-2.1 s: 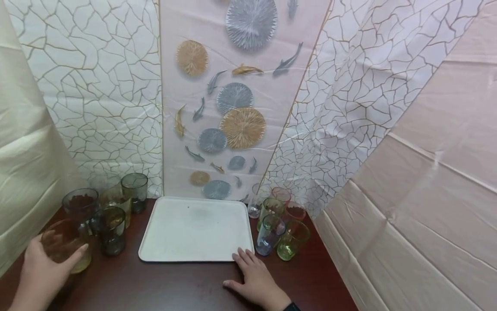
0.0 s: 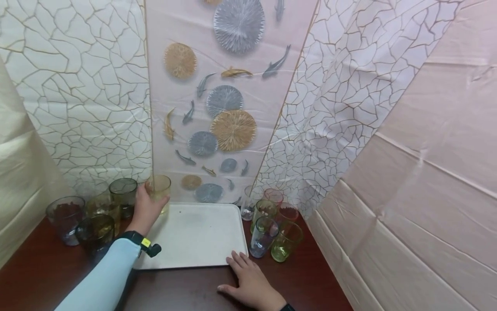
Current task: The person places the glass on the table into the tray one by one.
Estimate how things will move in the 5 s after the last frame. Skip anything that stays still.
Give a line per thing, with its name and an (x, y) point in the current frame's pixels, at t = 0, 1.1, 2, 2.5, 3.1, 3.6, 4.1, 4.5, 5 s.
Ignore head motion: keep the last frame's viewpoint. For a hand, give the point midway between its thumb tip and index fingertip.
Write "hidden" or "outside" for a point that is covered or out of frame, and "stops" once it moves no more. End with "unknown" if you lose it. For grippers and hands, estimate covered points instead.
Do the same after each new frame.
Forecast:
smoky gray glass: (96, 236) (96, 236) (96, 236) (96, 236) (95, 238) (97, 238) (127, 229) (148, 212) (156, 212)
left hand: (164, 187) (164, 191) (132, 245) (91, 239) (100, 228) (101, 228) (131, 219) (155, 202) (161, 201)

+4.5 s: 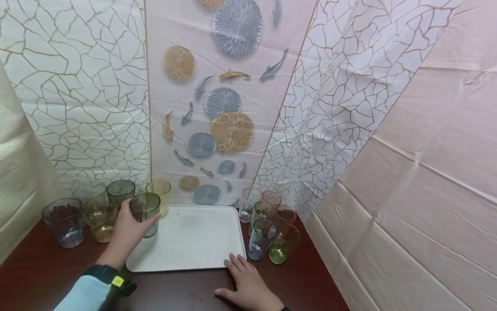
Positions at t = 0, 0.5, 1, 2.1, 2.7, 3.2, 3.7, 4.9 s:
blue glass: (65, 223) (65, 223) (65, 223) (65, 223) (65, 223) (64, 222) (59, 230) (140, 240)
left hand: (152, 204) (159, 202) (159, 206) (124, 224) (59, 216) (66, 218) (65, 222) (148, 231)

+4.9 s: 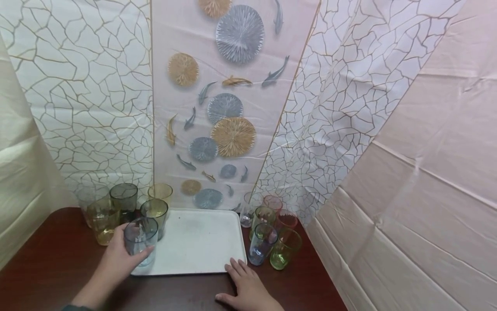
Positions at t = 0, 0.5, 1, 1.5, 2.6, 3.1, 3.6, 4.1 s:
green glass: (285, 250) (285, 250) (285, 250) (285, 250) (285, 250) (286, 248) (287, 251) (276, 264)
left hand: (150, 234) (154, 238) (152, 240) (147, 256) stops

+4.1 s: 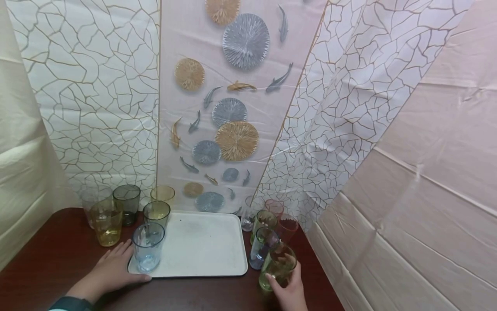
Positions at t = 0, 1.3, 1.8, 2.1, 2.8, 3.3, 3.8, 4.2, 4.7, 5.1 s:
green glass: (277, 268) (194, 205) (188, 202) (186, 204) (183, 202) stops
blue glass: (262, 247) (262, 247) (262, 247) (262, 247) (262, 247) (262, 247) (262, 247) (264, 248) (263, 247) (253, 237)
right hand: (280, 262) (201, 200) (196, 199) (193, 201) (204, 211) (237, 253) (274, 247) (270, 243) (269, 243) (258, 233)

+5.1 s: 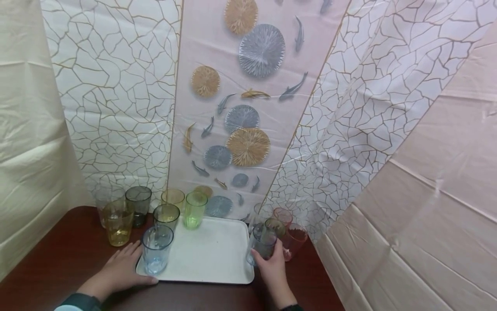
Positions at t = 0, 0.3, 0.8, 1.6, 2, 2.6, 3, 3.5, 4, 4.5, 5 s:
blue glass: (261, 244) (233, 231) (202, 223) (191, 228) stops
pink glass: (294, 242) (294, 242) (294, 242) (294, 242) (294, 242) (294, 242) (294, 242) (293, 243) (294, 244) (287, 257) (242, 253)
right hand: (266, 240) (239, 228) (209, 219) (198, 223) (199, 226) (247, 243) (294, 247) (300, 238) (298, 239) (290, 252) (246, 249)

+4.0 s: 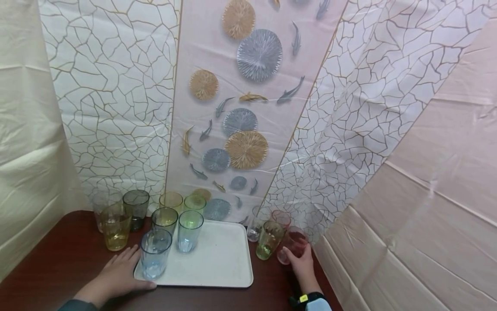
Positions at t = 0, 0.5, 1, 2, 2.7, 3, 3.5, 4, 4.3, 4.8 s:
pink glass: (293, 246) (286, 259) (241, 255) (191, 251) (185, 254) stops
right hand: (296, 241) (289, 254) (245, 251) (195, 246) (190, 250) (194, 248) (256, 249) (277, 239) (275, 235) (271, 234)

